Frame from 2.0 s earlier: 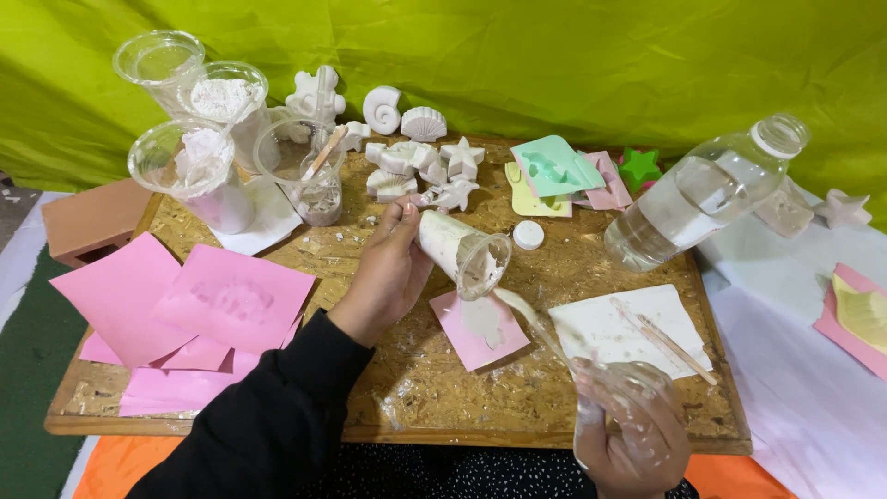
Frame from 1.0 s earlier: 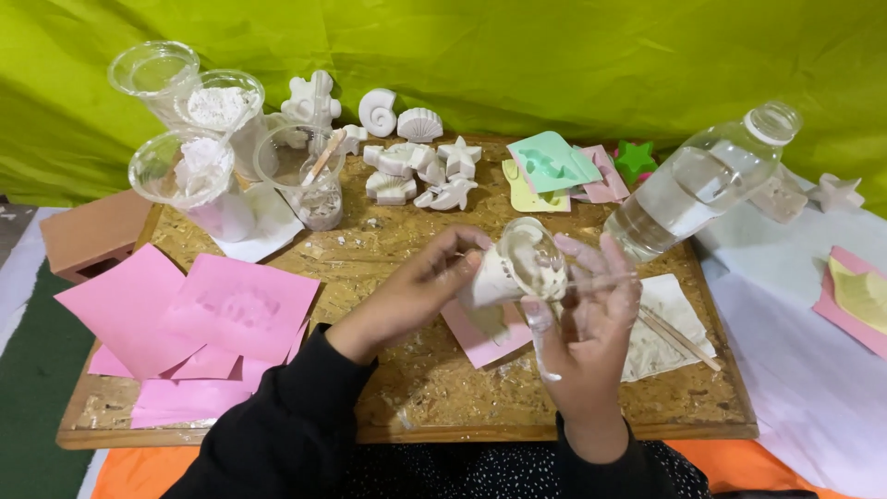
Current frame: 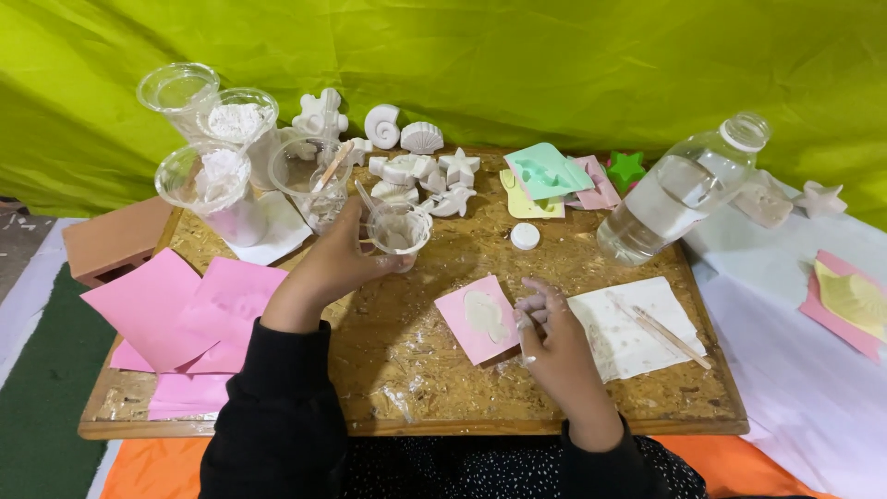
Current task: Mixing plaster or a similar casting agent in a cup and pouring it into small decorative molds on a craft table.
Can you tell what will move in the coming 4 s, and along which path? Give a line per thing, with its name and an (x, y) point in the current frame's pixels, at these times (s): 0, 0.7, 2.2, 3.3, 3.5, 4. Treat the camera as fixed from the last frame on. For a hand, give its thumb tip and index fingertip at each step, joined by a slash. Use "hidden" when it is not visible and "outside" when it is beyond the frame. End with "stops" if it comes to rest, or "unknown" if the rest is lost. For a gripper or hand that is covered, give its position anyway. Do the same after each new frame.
plain pink paper sheet: (152, 308) (152, 308) (139, 306) (155, 280) (116, 261) (515, 284)
pink paper sheet with damp marks: (243, 305) (243, 305) (243, 305) (267, 263) (273, 256) (292, 286)
pink mold filled with plaster: (481, 319) (481, 319) (482, 317) (484, 318) (484, 317) (483, 338)
left hand: (405, 264)/(379, 210) (446, 333)/(427, 295) (460, 325)/(445, 290) (464, 330)/(443, 296) stops
right hand: (521, 322)/(522, 282) (523, 320)/(520, 280) (200, 355)/(195, 317) (191, 309)/(198, 310) (183, 282)/(195, 268) (568, 309)/(562, 308)

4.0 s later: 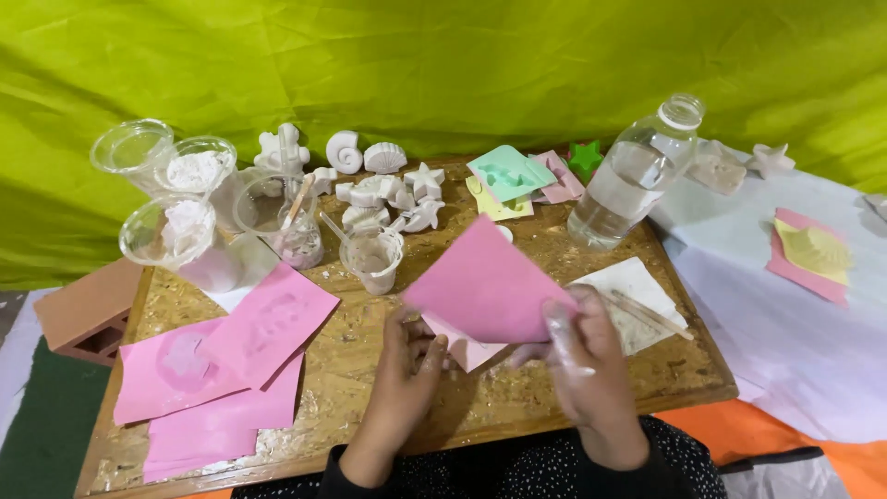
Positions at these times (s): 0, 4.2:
plain pink paper sheet: (488, 287) (557, 256)
left hand: (443, 342)/(426, 308) (398, 317)/(422, 312)
right hand: (544, 303)/(539, 303) (589, 315)/(582, 306)

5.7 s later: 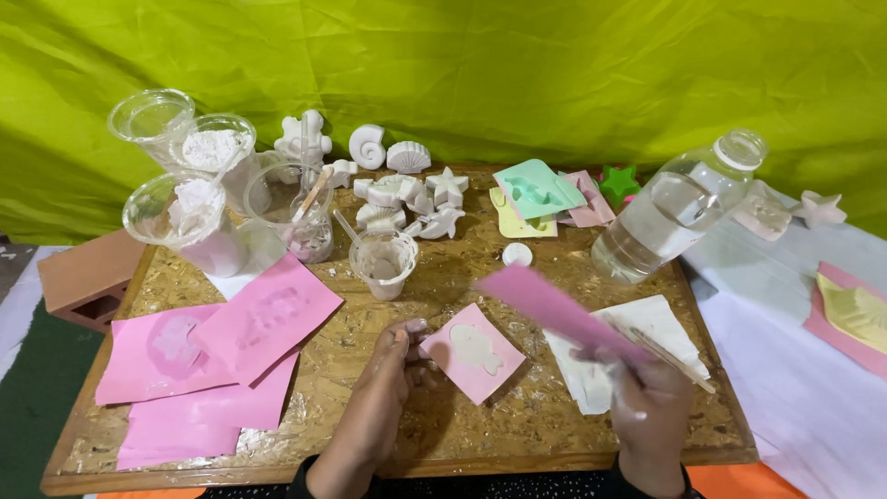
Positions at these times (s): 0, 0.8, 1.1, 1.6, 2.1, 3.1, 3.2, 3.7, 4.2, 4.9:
plain pink paper sheet: (561, 312) (577, 291) (549, 444) (546, 322) (548, 307) (479, 444) (488, 480) (567, 369) (556, 340) (548, 364)
left hand: (400, 334)/(428, 328) (396, 334)/(423, 330) (399, 332)/(427, 327) (395, 331)/(424, 327) (402, 334)/(425, 328) (413, 345)/(420, 318) (413, 345)/(420, 318) (409, 348)/(418, 321) (427, 338)/(438, 327) (429, 317)/(447, 294)
right hand: (608, 359)/(598, 348) (613, 345)/(602, 336) (635, 422)/(600, 400) (597, 366)/(590, 350) (612, 376)/(603, 364) (564, 450)/(542, 426) (561, 473)/(542, 458) (645, 405)/(643, 383) (617, 370)/(611, 355) (600, 364)/(591, 361)

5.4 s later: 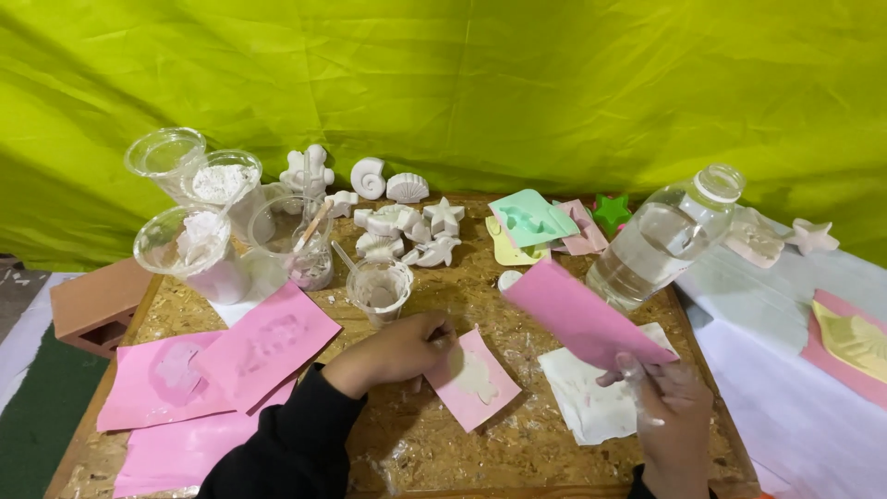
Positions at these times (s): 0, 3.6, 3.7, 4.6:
plain pink paper sheet: (582, 317) (615, 400) (714, 474) (596, 311)
right hand: (624, 371)/(610, 360) (689, 412)/(657, 408) (767, 468)/(694, 468) (641, 372)/(629, 364)

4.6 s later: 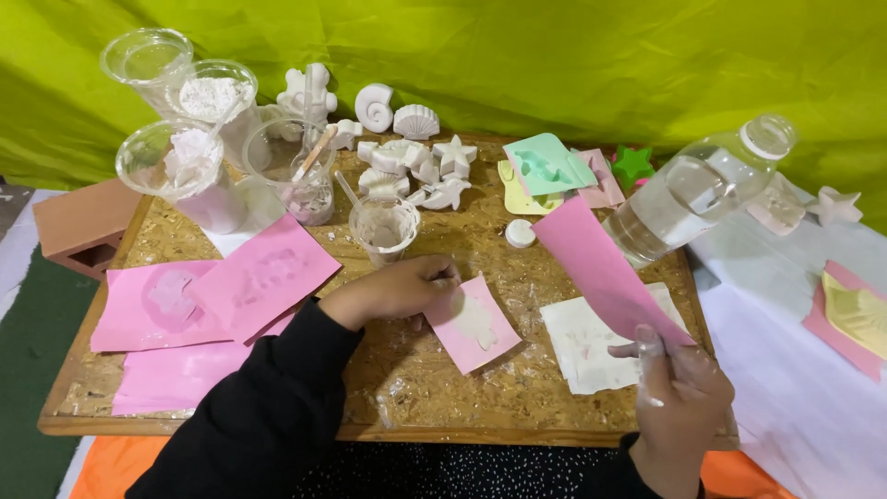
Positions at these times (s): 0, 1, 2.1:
plain pink paper sheet: (604, 273) (501, 457) (521, 367)
right hand: (643, 338)/(631, 330) (581, 426)/(570, 418) (587, 394)/(568, 389)

